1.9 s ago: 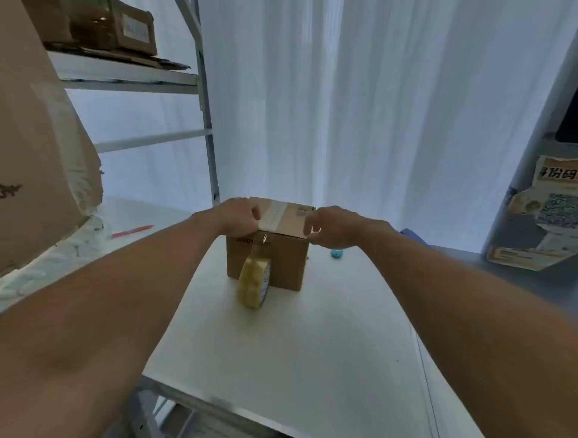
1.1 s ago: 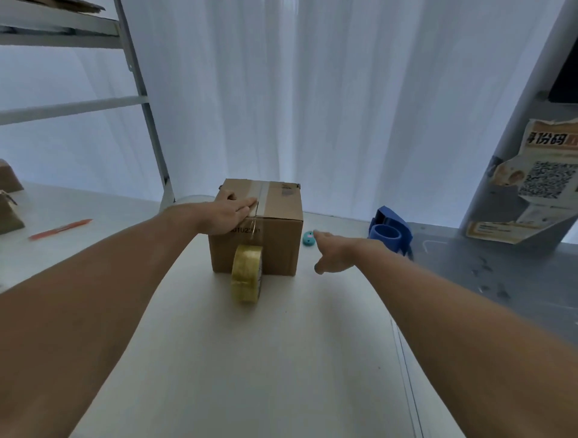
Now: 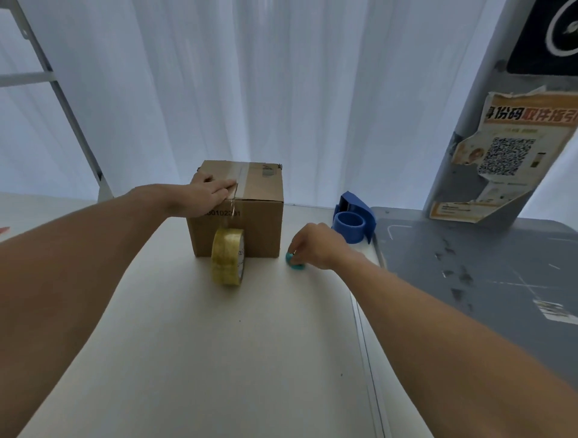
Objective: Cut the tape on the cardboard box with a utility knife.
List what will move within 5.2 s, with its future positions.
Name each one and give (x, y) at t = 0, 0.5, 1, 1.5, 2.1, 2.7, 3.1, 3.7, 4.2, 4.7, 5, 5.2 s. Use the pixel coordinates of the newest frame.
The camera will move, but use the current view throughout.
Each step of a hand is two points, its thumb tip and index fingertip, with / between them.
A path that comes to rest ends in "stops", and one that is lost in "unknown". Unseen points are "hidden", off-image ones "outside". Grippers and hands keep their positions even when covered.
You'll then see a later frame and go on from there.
taped brown cardboard box: (238, 210) (238, 210) (238, 210) (318, 250) (310, 254) (308, 249) (309, 246) (310, 245) (309, 248) (311, 253) (293, 258) (294, 253)
small teal utility knife: (294, 261) (321, 285) (379, 232) (351, 236) (345, 248) (344, 235) (314, 183) (304, 183) (309, 225) (352, 232) (357, 233) (357, 243)
left hand: (227, 187)/(234, 180) (257, 203)/(261, 192) (283, 212)/(282, 199) (305, 240)/(307, 218) (269, 254)/(287, 217) (287, 253)/(293, 206) (291, 253)/(298, 203) (291, 253)/(299, 206) (293, 257)/(287, 217) (283, 239)/(279, 214) (283, 251)/(279, 230) (274, 259)/(279, 229)
right hand: (289, 259)/(288, 251) (314, 281)/(316, 273) (370, 237)/(374, 226) (343, 232)/(343, 237) (337, 246)/(334, 247) (337, 232)/(335, 234) (312, 183)/(315, 186) (306, 182)/(302, 178) (309, 226)/(302, 218) (354, 226)/(345, 226) (352, 234)/(340, 224) (352, 247)/(341, 238)

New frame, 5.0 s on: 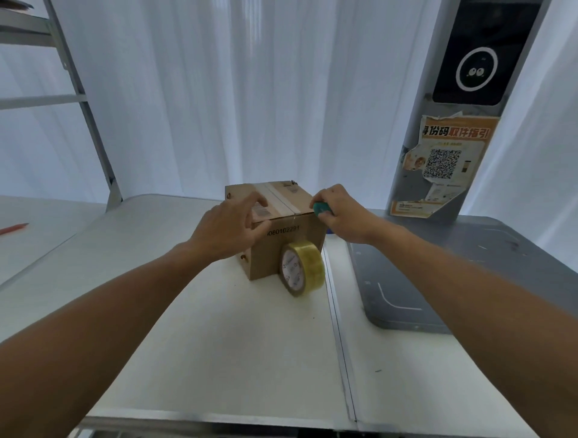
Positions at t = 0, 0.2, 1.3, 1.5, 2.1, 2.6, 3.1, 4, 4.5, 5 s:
roll of yellowish clear tape: (302, 268) (302, 268) (286, 268) stops
small teal utility knife: (322, 209) (322, 216) (319, 219) (318, 217) (314, 213) (305, 224) (302, 230) (296, 228) stops
left hand: (269, 221)/(266, 206) (262, 229)/(266, 208) (284, 250)/(285, 218) (284, 247)/(289, 216) (286, 247)/(292, 224) (287, 250)/(292, 226) stops
right hand: (320, 212)/(311, 206) (320, 222)/(312, 217) (310, 224)/(307, 213) (310, 222)/(307, 212) (307, 216)/(297, 206) (303, 227)/(296, 219) (292, 234)/(297, 229) (283, 234)/(290, 229) (284, 236)/(286, 230) (282, 234)/(284, 229)

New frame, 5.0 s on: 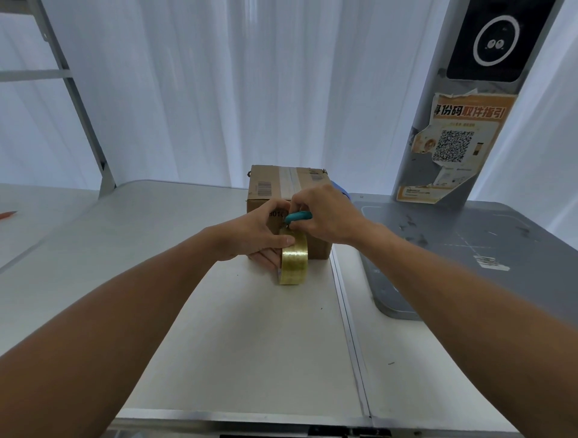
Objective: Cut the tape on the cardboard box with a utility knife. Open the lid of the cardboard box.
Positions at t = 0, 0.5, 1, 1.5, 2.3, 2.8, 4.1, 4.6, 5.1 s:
roll of yellowish clear tape: (293, 258) (293, 258) (294, 259) (294, 258) (294, 257) (273, 262) (209, 292) stops
small teal utility knife: (299, 217) (299, 216) (295, 216) (302, 216) (320, 212) (299, 206) (264, 297) stops
left hand: (295, 240)/(296, 212) (295, 241)/(295, 211) (296, 240)/(295, 213) (296, 241)/(297, 213) (295, 246)/(291, 217) (276, 247)/(270, 219) (247, 230)/(241, 233) (277, 168)/(280, 164) (282, 183)/(280, 180)
right hand: (288, 221)/(290, 215) (288, 221)/(290, 215) (285, 223)/(287, 215) (294, 222)/(297, 216) (309, 221)/(313, 215) (292, 210)/(288, 203) (264, 269)/(271, 268) (314, 171)/(307, 174) (294, 182)/(299, 189)

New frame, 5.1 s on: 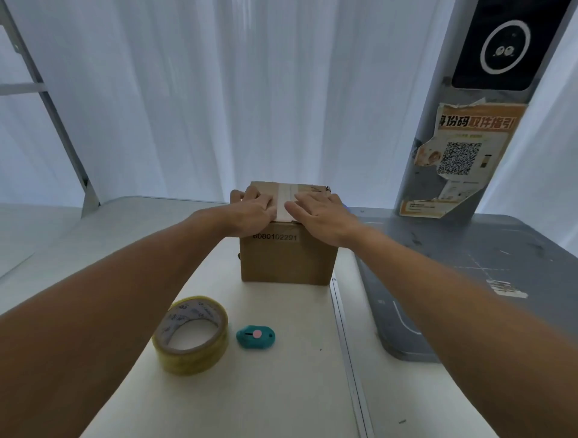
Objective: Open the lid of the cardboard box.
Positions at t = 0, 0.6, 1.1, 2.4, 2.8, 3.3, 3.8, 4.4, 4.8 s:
taped brown cardboard box: (289, 233) (289, 234) (287, 235) (288, 236) (287, 237) (287, 236) (287, 237) (244, 229) (199, 219)
left hand: (275, 206)/(273, 201) (273, 210)/(271, 205) (269, 211)/(265, 204) (270, 210)/(270, 204) (269, 211)/(267, 205) (271, 211)/(270, 204) (273, 211)/(269, 206) (213, 200)/(195, 196) (168, 195)/(153, 187)
right hand: (288, 206)/(295, 210) (279, 239)/(295, 200) (281, 257)/(294, 205) (292, 215)/(282, 199) (287, 231)/(280, 214) (276, 244)/(292, 202) (284, 259)/(291, 202) (269, 214)/(289, 208) (226, 201)/(242, 203)

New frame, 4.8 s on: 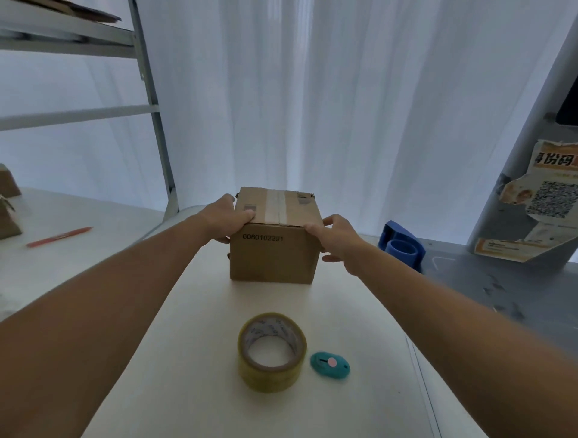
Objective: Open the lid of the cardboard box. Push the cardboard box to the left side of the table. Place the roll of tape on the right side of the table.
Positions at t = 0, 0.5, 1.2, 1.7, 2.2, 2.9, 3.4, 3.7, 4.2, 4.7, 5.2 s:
taped brown cardboard box: (275, 236) (249, 217) stops
roll of yellowish clear tape: (272, 352) (272, 352) (272, 352) (272, 352) (270, 353) (358, 289) (373, 294) (371, 295) (365, 318) (373, 320) (388, 327)
left hand: (255, 212)/(239, 202) (231, 195)/(218, 196) (241, 185)/(241, 174) (302, 279)/(295, 270) (306, 371)/(300, 310) (367, 281)/(367, 254) (370, 305)/(377, 268) (362, 301)/(369, 263) (362, 287)/(366, 284) (375, 290)/(380, 290) (365, 273)/(370, 269)
right hand: (307, 222)/(318, 225) (270, 204)/(277, 218) (289, 239)/(289, 242) (321, 285)/(318, 286) (350, 321)/(345, 316) (382, 296)/(369, 280) (379, 307)/(379, 290) (376, 306)/(379, 294) (376, 315)/(372, 313) (383, 302)/(371, 276) (371, 309)/(393, 300)

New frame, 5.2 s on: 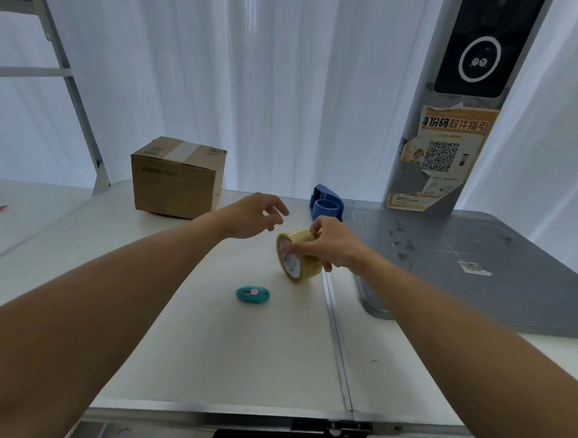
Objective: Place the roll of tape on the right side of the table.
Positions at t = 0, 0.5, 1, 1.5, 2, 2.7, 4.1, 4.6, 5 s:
roll of yellowish clear tape: (299, 256) (301, 260) (300, 262) (305, 265) stops
left hand: (281, 216)/(287, 214) (298, 232)/(300, 229) (300, 227)/(299, 227) (306, 220)/(304, 222) (311, 222)/(308, 225) (294, 234)/(297, 225) (300, 234)/(302, 229) (299, 235)/(304, 235) (309, 226)/(303, 232)
right hand: (284, 243)/(306, 237) (276, 247)/(302, 243) (275, 253)/(298, 248) (296, 252)/(305, 260) (318, 237)/(313, 236) (319, 235)/(317, 228) (320, 236)/(315, 228) (323, 238)/(314, 233) (314, 230)/(314, 226)

